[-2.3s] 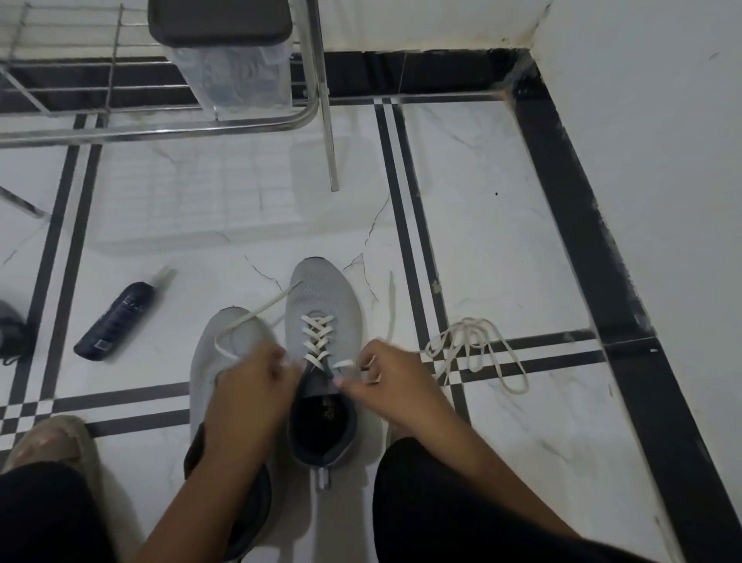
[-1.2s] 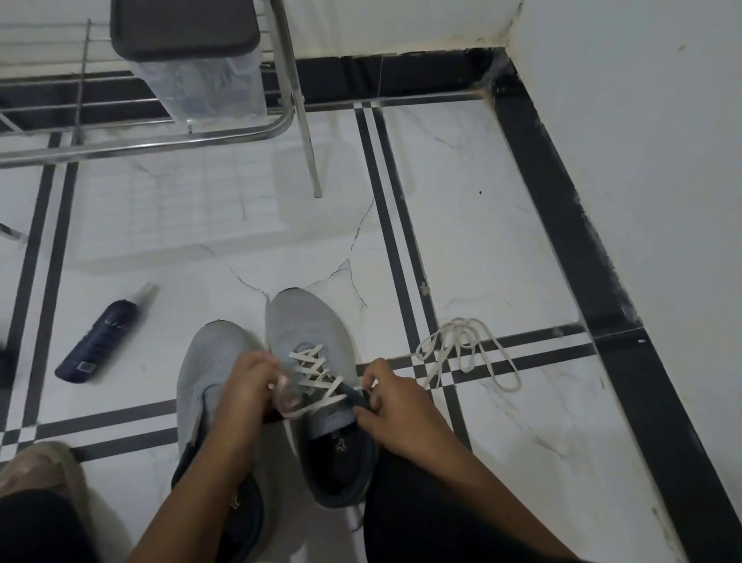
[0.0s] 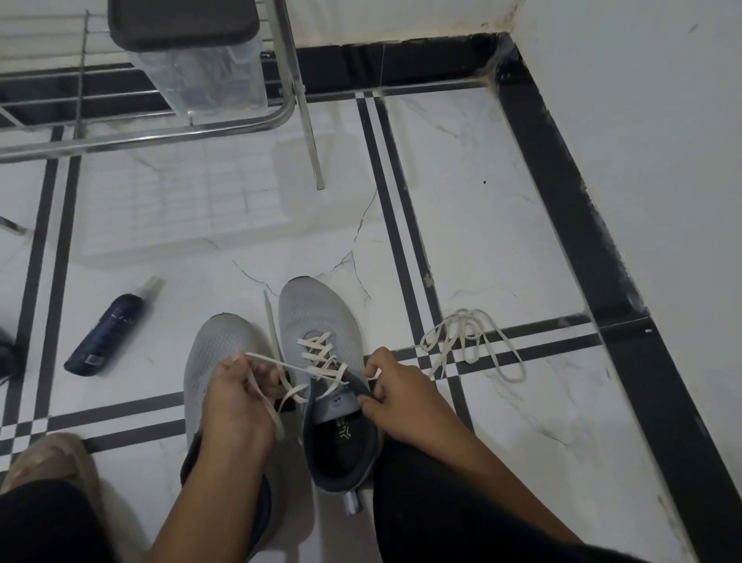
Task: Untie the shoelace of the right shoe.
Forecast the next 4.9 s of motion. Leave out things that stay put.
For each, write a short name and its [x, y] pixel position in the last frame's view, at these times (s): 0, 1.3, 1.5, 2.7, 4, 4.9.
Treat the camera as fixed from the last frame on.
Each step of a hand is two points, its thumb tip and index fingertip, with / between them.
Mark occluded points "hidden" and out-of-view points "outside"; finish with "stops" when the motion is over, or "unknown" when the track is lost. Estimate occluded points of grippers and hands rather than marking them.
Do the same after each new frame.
gray sneaker: [327, 381] [347, 384] [348, 385] [342, 391] [353, 390] [348, 394]
white shoelace: [313, 368] [348, 362] [347, 362] [342, 369] [349, 360] [337, 359]
left hand: [235, 357]/[239, 357] [308, 399]/[309, 418] [309, 401]/[311, 416] [336, 367]/[333, 376] [330, 379]/[328, 393] [316, 384]/[319, 389]
right hand: [360, 398]/[369, 375] [399, 310]/[388, 313] [379, 316]/[373, 331] [365, 389]/[367, 343] [378, 315]/[389, 359] [350, 346]/[351, 347]

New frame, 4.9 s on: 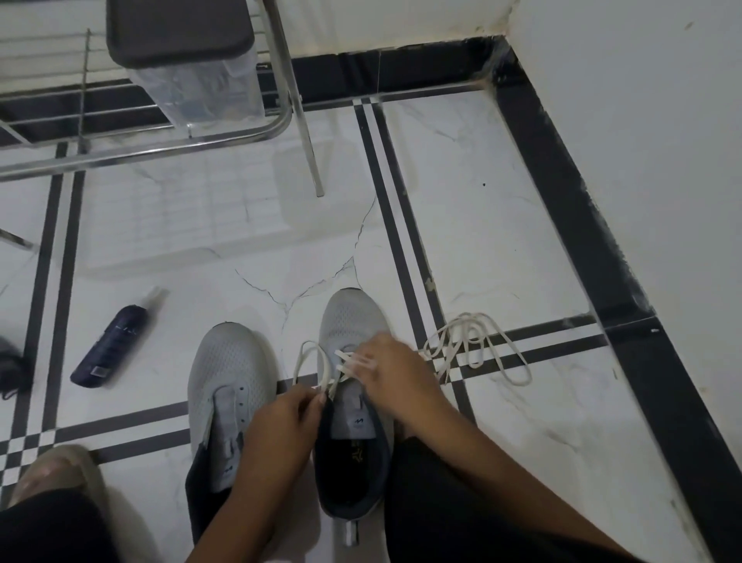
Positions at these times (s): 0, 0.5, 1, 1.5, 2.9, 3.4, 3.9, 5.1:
white shoelace: [341, 366] [358, 359] [357, 365] [350, 368] [345, 369] [347, 372] [346, 368] [340, 368]
left hand: [320, 391]/[324, 397] [350, 389]/[348, 375] [353, 395]/[346, 384] [343, 366]/[343, 367] [325, 391]/[322, 399] [327, 386]/[326, 407] [341, 387]/[326, 376] [266, 323]/[271, 331]
right hand: [353, 353]/[354, 353] [357, 411]/[370, 392] [372, 390]/[379, 386] [377, 398]/[379, 390] [348, 359]/[357, 358] [352, 328]/[355, 340] [397, 344]/[429, 323] [377, 397]/[368, 366]

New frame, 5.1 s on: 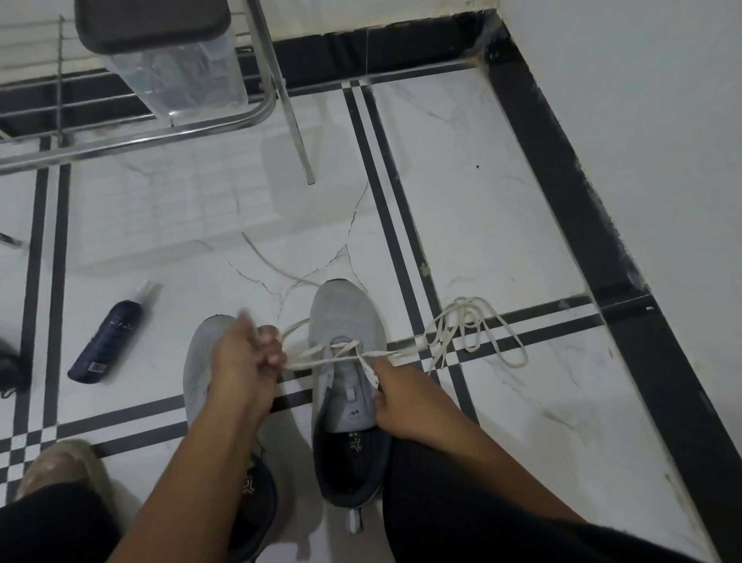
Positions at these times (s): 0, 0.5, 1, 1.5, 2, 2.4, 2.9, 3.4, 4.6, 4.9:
gray sneaker: [348, 391] [349, 391] [353, 395] [350, 395] [351, 401] [353, 401] [352, 401] [356, 402] [341, 390] [341, 405]
white shoelace: [334, 355] [327, 353] [286, 339] [323, 352] [322, 353] [329, 354] [335, 352] [388, 333] [319, 349] [352, 347]
left hand: [257, 314]/[263, 321] [260, 336]/[258, 337] [350, 376]/[348, 364] [333, 354]/[313, 353] [323, 368]/[325, 374] [323, 370]/[323, 380] [323, 371]/[323, 384] [351, 352]/[350, 341] [299, 323]/[299, 331] [339, 337]/[334, 336]
right hand: [372, 383]/[362, 353] [374, 386]/[364, 360] [367, 389]/[369, 373] [357, 336]/[357, 338] [347, 327]/[360, 342] [407, 275]/[400, 279] [379, 293]/[375, 302] [390, 335]/[401, 321] [371, 388]/[369, 371] [366, 399]/[366, 386]

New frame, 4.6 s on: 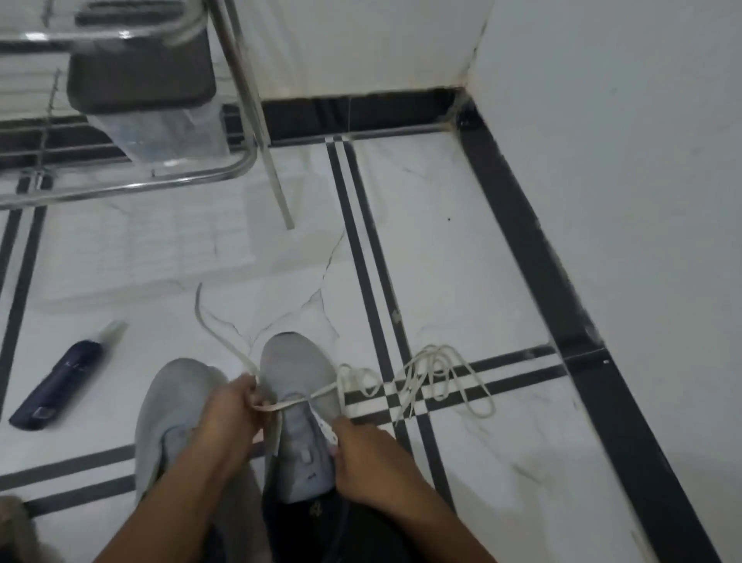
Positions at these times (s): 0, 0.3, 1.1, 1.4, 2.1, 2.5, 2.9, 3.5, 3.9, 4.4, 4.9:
gray sneaker: [301, 447] [300, 464] [304, 459] [304, 463] [304, 462] [297, 456] [307, 455] [309, 456] [307, 456] [307, 458] [313, 456]
white shoelace: [282, 402] [318, 399] [311, 400] [325, 395] [302, 412] [257, 395] [281, 393] [264, 367] [254, 371] [270, 382] [260, 382]
left hand: [264, 373]/[262, 383] [304, 388]/[300, 387] [309, 398]/[302, 391] [271, 448]/[286, 425] [305, 407]/[298, 402] [248, 396]/[266, 400] [272, 372]/[260, 359] [291, 405]/[296, 384] [302, 390]/[296, 392] [280, 388]/[279, 397] [280, 390]/[263, 382]
right hand: [333, 445]/[332, 426] [327, 457]/[329, 442] [333, 448]/[332, 431] [334, 453]/[333, 435] [334, 452]/[336, 435] [331, 441]/[333, 429] [334, 449]/[338, 440] [337, 450]/[340, 441] [339, 450]/[342, 442] [338, 448]/[338, 437] [334, 392]/[337, 388]

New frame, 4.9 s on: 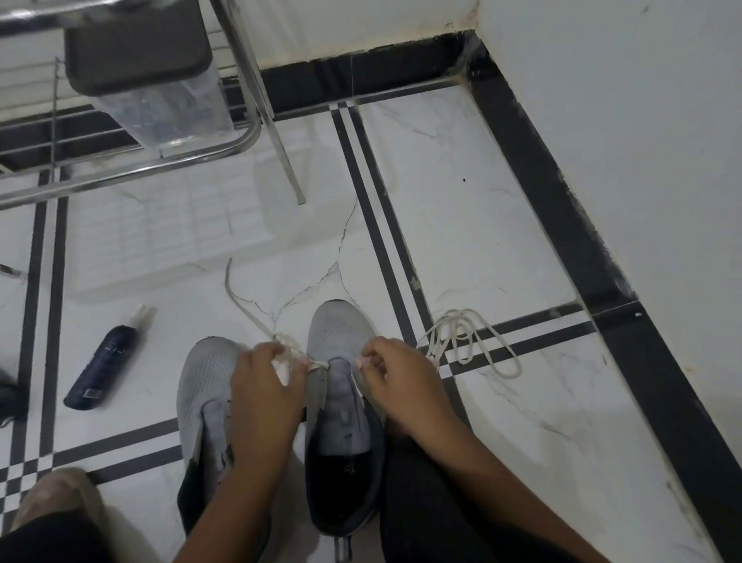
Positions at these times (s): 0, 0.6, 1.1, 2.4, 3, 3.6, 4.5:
gray sneaker: [343, 416] [344, 417] [343, 422] [343, 431] stops
white shoelace: [286, 351] [322, 341] [350, 315] [416, 325] [426, 315] [389, 358] [416, 316]
left hand: [306, 357]/[290, 351] [316, 373]/[312, 392] [323, 382]/[320, 397] [395, 372]/[394, 357] [446, 348]/[440, 290] [302, 244]/[322, 243] [237, 454]/[208, 419]
right hand: [359, 356]/[361, 352] [374, 315]/[365, 312] [338, 369]/[341, 362] [399, 281]/[393, 286] [431, 284]/[415, 298] [383, 340]/[364, 363] [422, 308]/[425, 300]

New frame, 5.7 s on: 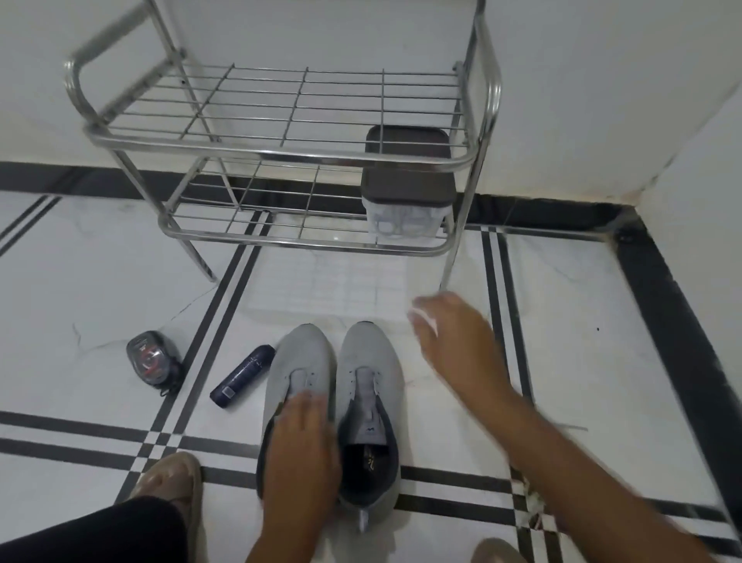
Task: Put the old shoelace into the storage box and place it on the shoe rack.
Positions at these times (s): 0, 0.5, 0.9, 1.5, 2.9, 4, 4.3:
clear plastic storage box: [406, 215] [397, 220] [419, 377] [504, 453] [471, 443] [542, 456] [542, 456]
dark box lid: [408, 166] [405, 168] [450, 349] [509, 439] [569, 469] [665, 510] [665, 510]
bundle of white shoelaces: hidden hidden hidden hidden [467, 448] [501, 457] [490, 475]
left hand: [328, 436]/[325, 403] [375, 487]/[362, 437] [378, 389]/[388, 373] [461, 451]/[474, 428] [432, 473]/[425, 448] [394, 454]/[384, 415] [381, 442]/[383, 412]
right hand: [415, 310]/[414, 298] [452, 221]/[432, 214] [494, 419]/[486, 415] [482, 519]/[498, 475] [600, 531]/[606, 521] [519, 481]/[510, 474] [471, 472]/[468, 459]

